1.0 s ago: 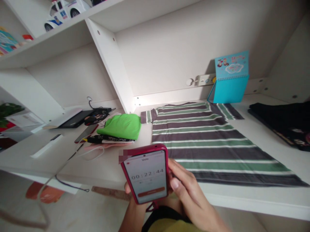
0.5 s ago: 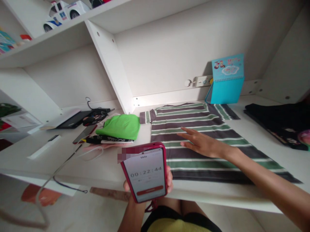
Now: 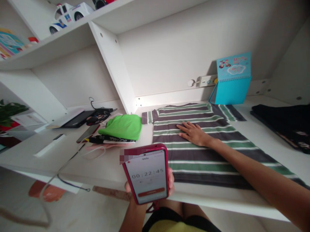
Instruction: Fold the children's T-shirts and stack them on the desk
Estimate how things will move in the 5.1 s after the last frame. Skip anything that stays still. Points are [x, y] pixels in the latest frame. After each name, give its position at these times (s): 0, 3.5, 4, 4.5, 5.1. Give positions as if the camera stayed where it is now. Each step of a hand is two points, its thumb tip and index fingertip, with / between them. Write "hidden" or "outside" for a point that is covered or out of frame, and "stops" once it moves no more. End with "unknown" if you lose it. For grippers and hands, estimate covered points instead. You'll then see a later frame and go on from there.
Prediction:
right hand: [179, 134]/[177, 125] [178, 134]/[176, 126] [172, 146]/[169, 136] [155, 175]/[157, 175] unknown

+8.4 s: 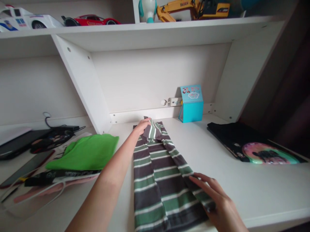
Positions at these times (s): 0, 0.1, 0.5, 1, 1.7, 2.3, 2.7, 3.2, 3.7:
grey and green striped T-shirt: [161, 169] [161, 169] [159, 170] [158, 170] [158, 162] [155, 163] [155, 163] stops
left hand: [150, 125]/[151, 120] [149, 124]/[149, 117] [141, 134]/[141, 129] [141, 134]/[141, 130] [142, 135]/[139, 129] [145, 136]/[147, 132] [146, 137]/[147, 134] [145, 137]/[146, 133] [147, 136]/[142, 130]
right hand: [210, 205]/[192, 181] [211, 208]/[191, 183] [214, 216]/[191, 183] [196, 202]/[183, 189] [154, 130]/[154, 125] [156, 159]/[154, 157] [191, 206]/[174, 201] [164, 183]/[165, 192] [153, 145]/[155, 135]

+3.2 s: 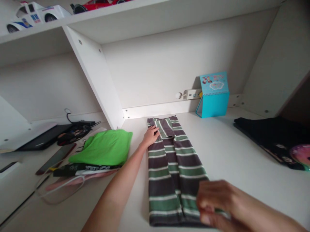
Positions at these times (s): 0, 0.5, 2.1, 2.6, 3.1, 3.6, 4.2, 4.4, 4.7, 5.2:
grey and green striped T-shirt: [173, 162] [174, 161] [176, 174] [178, 171] [182, 167] [174, 147] [174, 148] [184, 118] [203, 169] [198, 158]
left hand: [159, 132]/[160, 128] [162, 131]/[156, 125] outside unknown
right hand: [193, 191]/[193, 199] [169, 141]/[170, 130] unknown

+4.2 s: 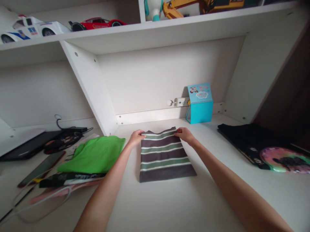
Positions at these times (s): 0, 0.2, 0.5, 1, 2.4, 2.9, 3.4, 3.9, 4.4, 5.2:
grey and green striped T-shirt: [164, 155] [168, 130] [177, 172] [190, 175] hidden outside [297, 144] [274, 150] stops
bright green Cheers T-shirt: [94, 155] [94, 155] [94, 155] [94, 155] [94, 155] [94, 155] [94, 155] [99, 157] [99, 156] [163, 146]
left hand: [146, 135]/[146, 133] [141, 120]/[138, 116] [142, 139]/[143, 136] [166, 169]/[169, 165] [182, 160]/[172, 144] [253, 137]/[248, 122] [207, 150]/[205, 141] [103, 144]/[105, 139] [105, 141]/[105, 141] [173, 168]/[180, 161]
right hand: [175, 132]/[177, 133] [183, 117]/[186, 116] [186, 180]/[180, 178] [194, 165]/[194, 168] [211, 148]/[203, 141] outside/[304, 120] unknown

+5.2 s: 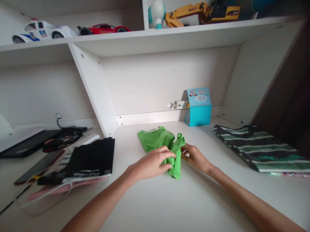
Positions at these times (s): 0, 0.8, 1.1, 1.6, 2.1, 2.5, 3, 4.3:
bright green Cheers T-shirt: [162, 145] [170, 160] [188, 157] [168, 88] [175, 157] [173, 167] stops
left hand: [172, 168]/[179, 161] [165, 146]/[166, 147] [96, 106]/[105, 108] [104, 79]/[108, 82] [151, 171]/[149, 180] [158, 174]/[157, 155] unknown
right hand: [181, 156]/[177, 154] [187, 166]/[188, 168] unknown

